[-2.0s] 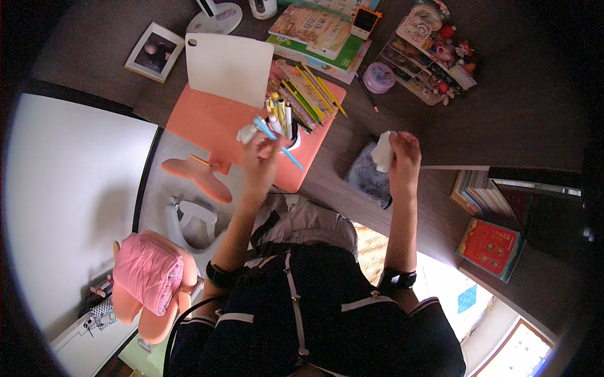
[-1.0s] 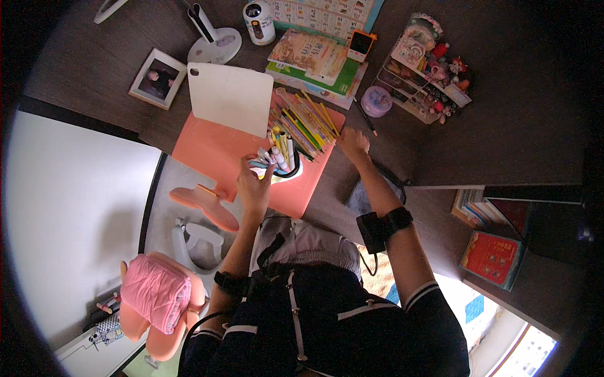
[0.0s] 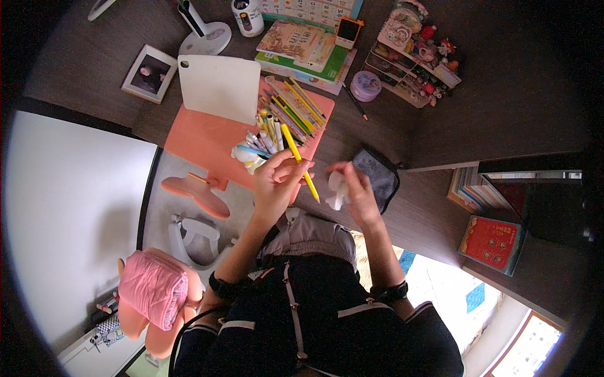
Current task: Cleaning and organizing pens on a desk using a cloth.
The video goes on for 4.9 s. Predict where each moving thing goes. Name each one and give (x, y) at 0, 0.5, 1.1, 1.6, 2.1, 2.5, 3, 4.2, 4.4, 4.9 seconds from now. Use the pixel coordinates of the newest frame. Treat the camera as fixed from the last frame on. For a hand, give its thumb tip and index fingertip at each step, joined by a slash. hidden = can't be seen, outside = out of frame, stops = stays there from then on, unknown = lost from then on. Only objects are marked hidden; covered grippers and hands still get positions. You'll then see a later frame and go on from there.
white tissue: (337, 190) (328, 180) (321, 176) (335, 166) (315, 204) (328, 195) (335, 186) hidden hidden hidden
yellow pen: (300, 162) (319, 179) (315, 185) (300, 171) (285, 161) (304, 176) (256, 149) (262, 156) stops
left hand: (308, 165)/(303, 149) (320, 182)/(306, 152) (319, 184)/(306, 157) (303, 167)/(301, 158) (286, 162)/(286, 155) (300, 172)/(307, 165) (256, 150)/(257, 143) (268, 159)/(263, 158) (270, 159)/(262, 159) (247, 156)/(240, 156)
right hand: (340, 170)/(330, 172) (328, 164)/(328, 148) (321, 163)/(324, 148) (342, 156)/(342, 143) (307, 199)/(313, 176) (322, 186)/(322, 165) (343, 167)/(335, 165) (314, 115)/(327, 111) (314, 117)/(327, 112) (325, 113)/(331, 107)

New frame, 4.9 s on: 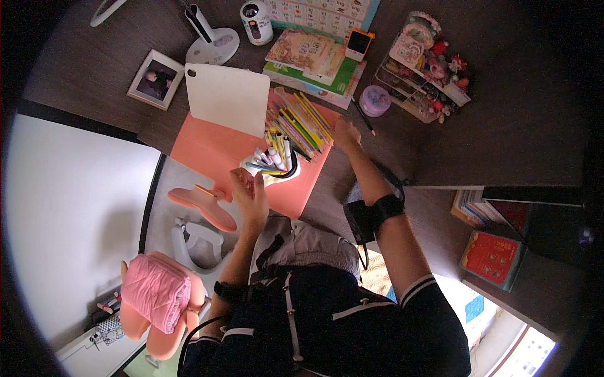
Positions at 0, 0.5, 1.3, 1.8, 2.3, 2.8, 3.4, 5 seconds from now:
white tissue: hidden (356, 174) (342, 219) (338, 229) (346, 199) (351, 196) (368, 188) (383, 192)
pale yellow pencil: (317, 113) (338, 126) (325, 198) (329, 203) (358, 178) (363, 181) (366, 186) (370, 198)
left hand: (256, 173)/(249, 173) (293, 179)/(289, 171) (329, 196)/(332, 195) (332, 202)/(328, 203) (341, 211)/(334, 206) (334, 205)/(329, 202) (331, 196)/(325, 192) (341, 203)/(336, 196)
right hand: (333, 127)/(340, 121) (343, 158)/(346, 159) (342, 214)/(342, 194) (328, 220)/(333, 200) (345, 191)/(351, 176) (353, 185)/(362, 171) (373, 173)/(382, 163) (397, 176)/(388, 168)

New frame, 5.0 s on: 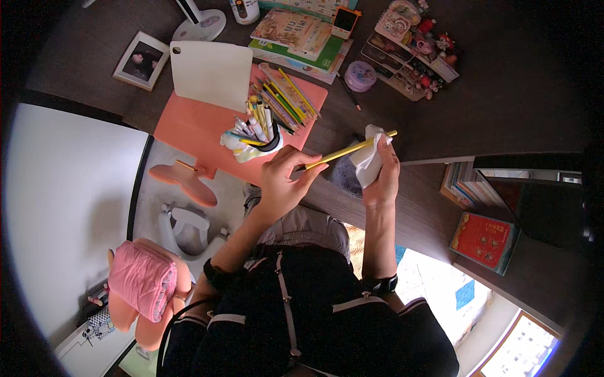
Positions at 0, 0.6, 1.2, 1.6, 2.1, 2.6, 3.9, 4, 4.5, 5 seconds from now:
white tissue: (367, 157) (360, 161) (353, 170) (338, 171) (369, 159) (351, 143) (324, 117) (327, 121) (328, 185) (334, 165)
pale yellow pencil: (350, 150) (340, 156) (348, 161) (326, 163) (240, 128) (233, 118) (239, 133) stops
lavender pen: hidden hidden hidden hidden hidden hidden (300, 97) (299, 96) (309, 138) (299, 154)
left hand: (323, 166)/(317, 159) (323, 173)/(315, 166) (326, 173)/(317, 172) (319, 174)/(315, 165) (250, 131)/(246, 125) (239, 118)/(237, 116) (236, 127)/(226, 117) (220, 125)/(211, 118) (307, 153)/(315, 154) (300, 157)/(310, 164)
right hand: (382, 140)/(372, 133) (373, 143)/(361, 141) (371, 151)/(360, 147) (355, 151)/(355, 151) (383, 141)/(380, 138) (360, 126)/(359, 125) (313, 110)/(320, 108) (314, 111)/(320, 111) (322, 166)/(316, 162) (351, 148)/(337, 146)

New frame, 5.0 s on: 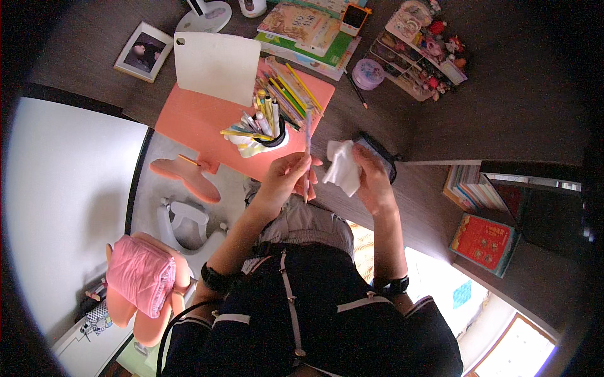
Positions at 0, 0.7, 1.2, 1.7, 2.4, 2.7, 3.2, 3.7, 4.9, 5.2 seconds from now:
white tissue: (342, 167) (337, 162) (342, 159) (338, 160) (324, 178) (322, 193) (301, 212) (306, 205) (309, 193) (341, 167)
lavender pen: (308, 156) (342, 146) (342, 149) (336, 154) (313, 186) (308, 199) (288, 172) (292, 171) (294, 166) (281, 149)
left hand: (308, 158)/(318, 166) (328, 174)/(324, 175) (325, 169)/(320, 174) (327, 174)/(315, 172) (314, 162)/(312, 157) (314, 167)/(314, 161) (284, 141)/(284, 140) (295, 143)/(292, 141) (292, 141)/(292, 138) (244, 131)/(248, 122)
right hand: (360, 150)/(345, 148) (344, 153)/(359, 139) (346, 150)/(359, 145) (346, 149)/(362, 139) (315, 175)/(335, 163) (310, 188)/(329, 176) (296, 218)/(304, 197) (299, 202)/(310, 184) (300, 194)/(306, 174) (345, 157)/(356, 152)

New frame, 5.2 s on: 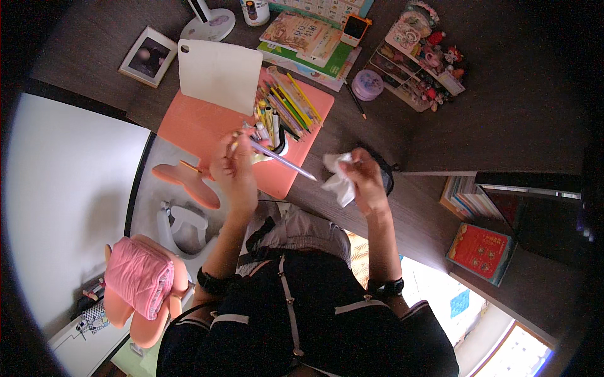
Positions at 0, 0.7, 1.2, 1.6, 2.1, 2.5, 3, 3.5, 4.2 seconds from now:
white tissue: (339, 177) (355, 174) (346, 131) (328, 133) (339, 153) (317, 211) (318, 193) (309, 216) (310, 219)
lavender pen: (280, 159) (257, 136) (259, 141) (259, 141) (259, 141) hidden hidden hidden hidden
bright yellow pencil: (304, 97) (304, 97) (304, 97) (304, 97) (322, 99) (283, 138) (283, 156) (303, 155) (289, 172)
left hand: (245, 141)/(248, 132) (247, 134)/(245, 128) (252, 141)/(246, 133) (246, 142)/(229, 125) (238, 139)/(222, 121) (298, 155)/(295, 142) (294, 163)/(298, 158) (308, 170)/(309, 169) (297, 165)/(296, 161)
right hand: (342, 168)/(354, 163) (360, 161)/(362, 159) (337, 112)/(339, 112) (314, 117)/(326, 118) (331, 130)/(332, 136) (308, 189)/(307, 186) (323, 176)/(315, 171) (300, 202)/(297, 191) (297, 206)/(299, 191)

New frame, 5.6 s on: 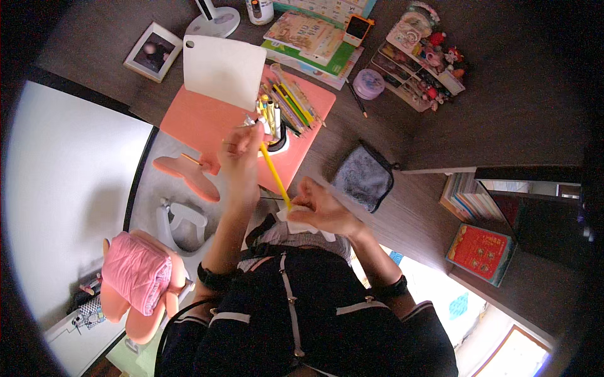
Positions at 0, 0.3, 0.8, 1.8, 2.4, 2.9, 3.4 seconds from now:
white tissue: (302, 223) (303, 202) (330, 162) (351, 155) (346, 159) (388, 160) (385, 161)
bright yellow pencil: (274, 172) (288, 178) (331, 149) (334, 151) (332, 160) (233, 115) (256, 118)
left hand: (260, 129)/(263, 131) (283, 133)/(282, 135) (318, 181)/(313, 160) (313, 168)/(309, 167) (316, 176)/(310, 172) (253, 119)/(244, 107) (262, 119)/(259, 114)
right hand: (296, 210)/(303, 194) (291, 193)/(304, 179) (330, 148)/(350, 126) (368, 134)/(373, 127) (362, 134)/(362, 132) (409, 146)/(409, 145) (406, 148)/(405, 147)

